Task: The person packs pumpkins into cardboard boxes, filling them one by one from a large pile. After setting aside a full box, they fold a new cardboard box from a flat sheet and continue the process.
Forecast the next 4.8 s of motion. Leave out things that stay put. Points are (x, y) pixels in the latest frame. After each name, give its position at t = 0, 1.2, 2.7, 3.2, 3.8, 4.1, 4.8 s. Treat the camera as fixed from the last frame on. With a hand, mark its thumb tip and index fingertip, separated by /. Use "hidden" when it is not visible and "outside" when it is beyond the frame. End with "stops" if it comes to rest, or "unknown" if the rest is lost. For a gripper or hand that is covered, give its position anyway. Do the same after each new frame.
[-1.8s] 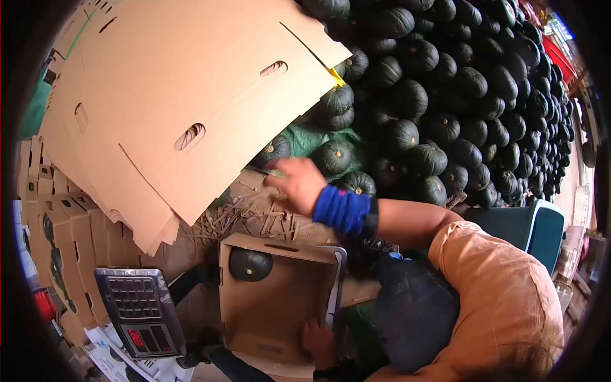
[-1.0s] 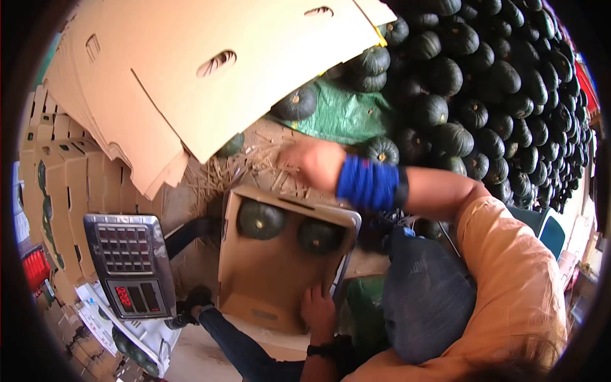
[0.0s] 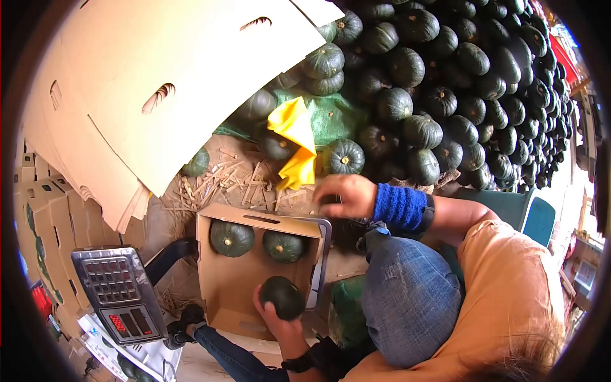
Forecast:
open cardboard box: (260, 275) (260, 275) (260, 275) (260, 275) (260, 275) (260, 275) (259, 307)
dark green pumpkin: (231, 237) (231, 237) (231, 237) (231, 237) (231, 237) (231, 237) (232, 260)
dark green pumpkin: (284, 244) (284, 244) (284, 244) (284, 244) (284, 244) (284, 244) (286, 288)
dark green pumpkin: (282, 298) (277, 277) (277, 277) (277, 277) (277, 277) (277, 277) (287, 300)
dark green pumpkin: hidden (284, 157) (230, 272) (230, 272) (230, 272) (230, 272) (235, 303)
dark green pumpkin: hidden hidden (234, 305) (227, 303) (227, 303) (227, 303) (237, 337)
dark green pumpkin: hidden hidden (414, 131) (305, 272) (263, 317) (262, 317) (279, 348)
left hand: (269, 303)/(258, 286) (285, 282)/(244, 266) (231, 314)/(221, 309) (261, 325)/(249, 284) (277, 313)/(251, 309) (274, 316)/(244, 318) (259, 360)/(270, 358)
right hand: (327, 212)/(317, 199) (296, 120)/(258, 137) (412, 146)/(409, 115) (371, 216)/(340, 248) (342, 181)/(330, 145) (337, 178)/(329, 146) (304, 259)/(272, 244)

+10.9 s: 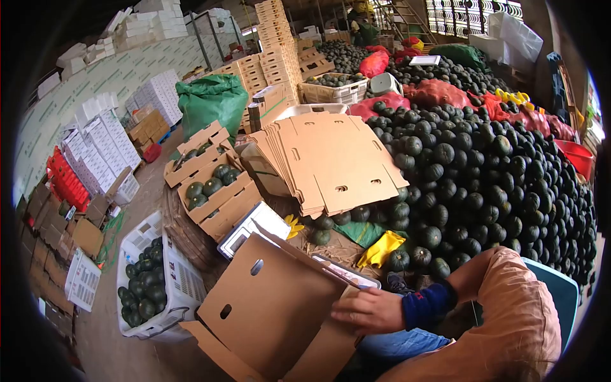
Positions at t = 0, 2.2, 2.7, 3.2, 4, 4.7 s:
folding cardboard box: (282, 310) (336, 348) (329, 314) (325, 289) stops
dark green pumpkin: hidden hidden hidden hidden (415, 230) (328, 269)
left hand: outside/(296, 379) (284, 377)/(268, 355) unknown
right hand: (359, 339)/(331, 331) (311, 320)/(290, 310) unknown

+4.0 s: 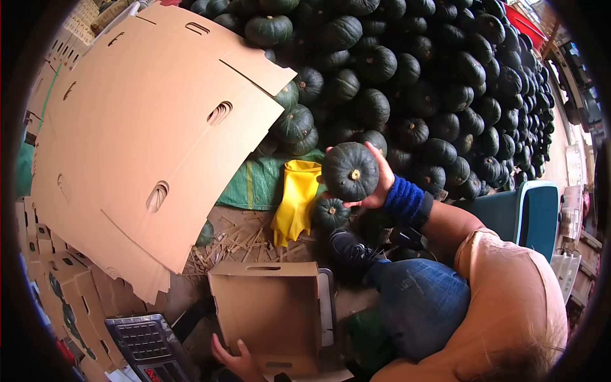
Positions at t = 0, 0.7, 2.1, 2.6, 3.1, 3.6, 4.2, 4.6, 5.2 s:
dark green pumpkin: (349, 172) (247, 295) stops
dark green pumpkin: (372, 107) (371, 103) (296, 255) (299, 254) (312, 245) (344, 215) hidden hidden hidden
left hand: (239, 340)/(217, 336) (261, 294)/(231, 287) (292, 278)/(271, 254) (306, 276)/(264, 259) (333, 277)/(279, 258) (327, 330)/(319, 317) (314, 331)/(310, 319) (324, 308)/(311, 300) (322, 310)/(311, 303)
right hand: (367, 139)/(328, 152) (369, 116)/(388, 92) (321, 250)/(290, 233) (326, 234)/(288, 236) (329, 225)/(302, 235) (329, 206)/(302, 179) (278, 282)/(261, 273) (383, 191)/(382, 186) (397, 139)/(409, 114)

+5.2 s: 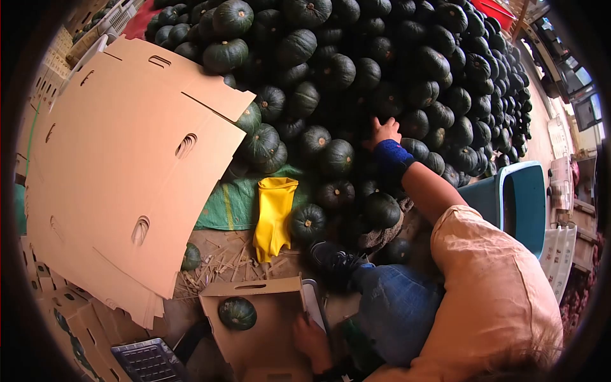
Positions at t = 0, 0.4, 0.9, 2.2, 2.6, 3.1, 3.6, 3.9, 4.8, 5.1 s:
dark green pumpkin: (380, 129) (339, 163) (296, 231) (277, 329) (282, 309) (279, 307) stops
dark green pumpkin: hidden hidden hidden hidden hidden hidden (265, 338) (249, 350) (241, 345) (241, 345)
dark green pumpkin: hidden hidden hidden hidden hidden hidden hidden (312, 135) (274, 351) (287, 337)
left hand: (311, 319)/(300, 313) (318, 319)/(296, 309) (294, 316)/(282, 299) (253, 344)/(265, 318) (301, 312)/(265, 303) (289, 314)/(269, 303) (245, 363)/(239, 322) (235, 363)/(232, 337) (269, 359)/(260, 348) (291, 342)/(270, 335)
right hand: (366, 144)/(375, 117) (354, 137)/(321, 150) (299, 196)/(275, 217) (339, 173)/(335, 167) (337, 133)/(350, 118) (337, 131)/(360, 123) (299, 169)/(294, 149) (310, 140)/(307, 119) (300, 190)/(296, 182) (336, 191)/(337, 187)

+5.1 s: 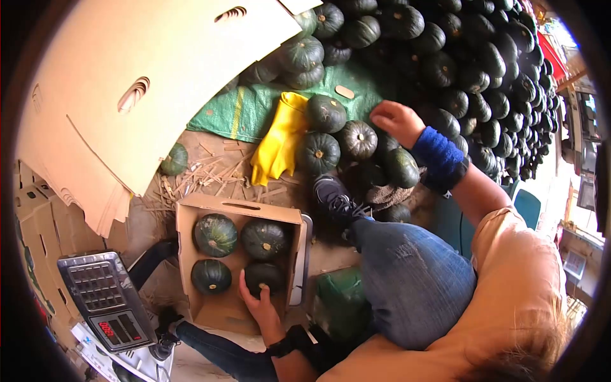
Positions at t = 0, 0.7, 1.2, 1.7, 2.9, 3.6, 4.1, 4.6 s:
dark green pumpkin: (215, 235) (219, 231) (244, 222) (266, 203) (248, 192) (220, 263) (215, 233) (215, 231)
dark green pumpkin: hidden hidden hidden (352, 83) (352, 83) (352, 83) (344, 82) (237, 291)
brown wiping cloth: (388, 195) (383, 165) (274, 170) (310, 158) (316, 155) (365, 155) (409, 135) (409, 135)
left hand: (267, 286)/(245, 272) (225, 235)/(208, 226) (274, 216)/(232, 201) (292, 213)/(243, 188) (262, 207)/(222, 196) (208, 282)/(211, 243) (202, 243)/(188, 240) (225, 305)/(212, 285)
right hand: (373, 127)/(373, 123) (411, 104)/(402, 106) (275, 230)/(253, 220) (240, 182)/(246, 178) (245, 161)/(234, 159) (349, 153)/(341, 165) (345, 98)/(344, 67) (347, 160)/(339, 148)

